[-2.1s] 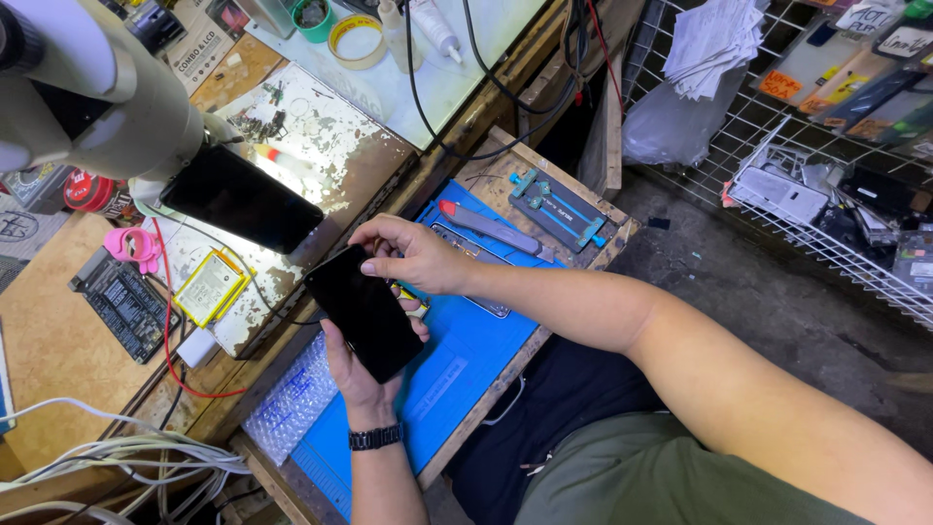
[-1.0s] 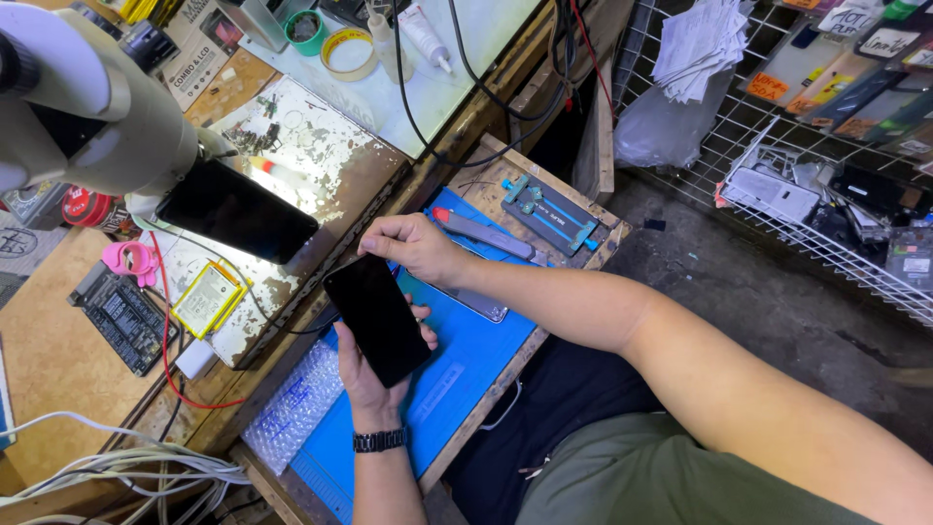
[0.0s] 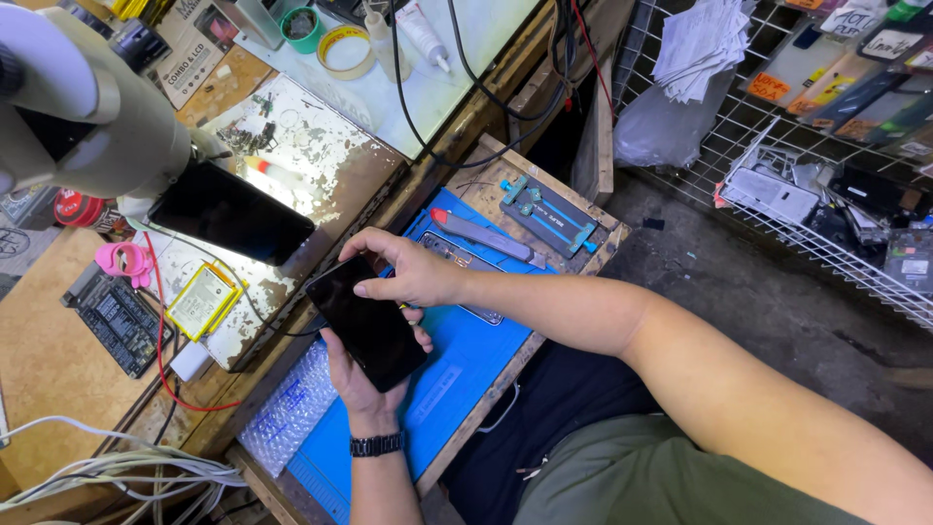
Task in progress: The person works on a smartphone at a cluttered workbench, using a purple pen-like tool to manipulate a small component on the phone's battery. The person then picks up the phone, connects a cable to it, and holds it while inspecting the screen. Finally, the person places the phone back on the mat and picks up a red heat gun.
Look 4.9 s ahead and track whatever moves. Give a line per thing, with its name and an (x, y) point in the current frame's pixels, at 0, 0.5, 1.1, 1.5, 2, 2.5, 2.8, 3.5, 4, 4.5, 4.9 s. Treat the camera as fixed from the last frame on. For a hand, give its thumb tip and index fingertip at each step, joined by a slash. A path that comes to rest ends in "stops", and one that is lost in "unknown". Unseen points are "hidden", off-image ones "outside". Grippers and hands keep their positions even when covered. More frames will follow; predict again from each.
black smartphone screen assembly: (367, 322) (377, 329) (386, 325) (394, 327) (390, 337) (373, 332) (380, 331) (397, 331) (354, 323) stops
gray and red utility knife: (483, 235) (483, 235) (483, 235) (483, 235) (483, 235) (483, 235) (483, 235) (483, 235) (470, 234) (459, 233) (466, 222)
left hand: (319, 332)/(386, 293) (330, 333)/(401, 299) (341, 329)/(403, 297) (347, 328)/(413, 302) (345, 333)/(407, 304) (326, 338)/(398, 304) (334, 334)/(409, 305) (354, 331)/(414, 306) (307, 338)/(382, 299) (300, 347)/(377, 304) (316, 352)/(365, 302)
right hand: (357, 285)/(345, 261) (360, 263)/(365, 265) (356, 292)/(360, 269) (361, 263)/(369, 266) (362, 274)/(368, 272) (367, 279)/(357, 269) (367, 261)/(367, 265) (366, 293)/(376, 273) (386, 218)/(390, 214) (470, 244)/(470, 229) (470, 242)/(464, 214)

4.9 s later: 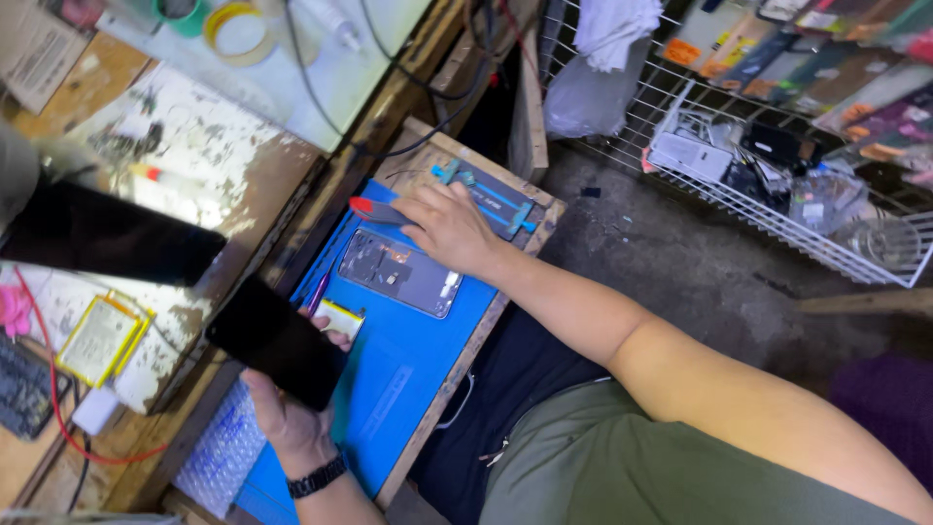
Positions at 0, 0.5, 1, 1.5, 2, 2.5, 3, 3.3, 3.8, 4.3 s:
black smartphone screen assembly: (277, 343) (320, 385) (324, 423) (333, 424) (335, 434) (334, 442) (337, 452) (308, 464) (320, 460) (373, 409)
gray and red utility knife: (394, 216) (432, 156) (452, 157) (448, 173) (431, 192) (448, 236) (435, 326) (435, 325) (476, 235) (402, 211)
left hand: (242, 381)/(296, 313) (304, 425)/(316, 349) (324, 439)/(300, 397) (350, 431)/(297, 407) (346, 449)/(301, 418) (342, 463)/(289, 432) (357, 468)/(281, 445) (349, 463)/(245, 467) (360, 469)/(256, 458) (399, 433)/(336, 393)
right hand: (404, 233)/(393, 204) (428, 186)/(432, 143) (429, 179)/(440, 129) (428, 188)/(429, 163) (414, 207)/(410, 186) (421, 246)/(416, 220) (422, 338)/(413, 312) (420, 336)/(412, 309) (443, 242)/(441, 220) (399, 222)/(385, 184)

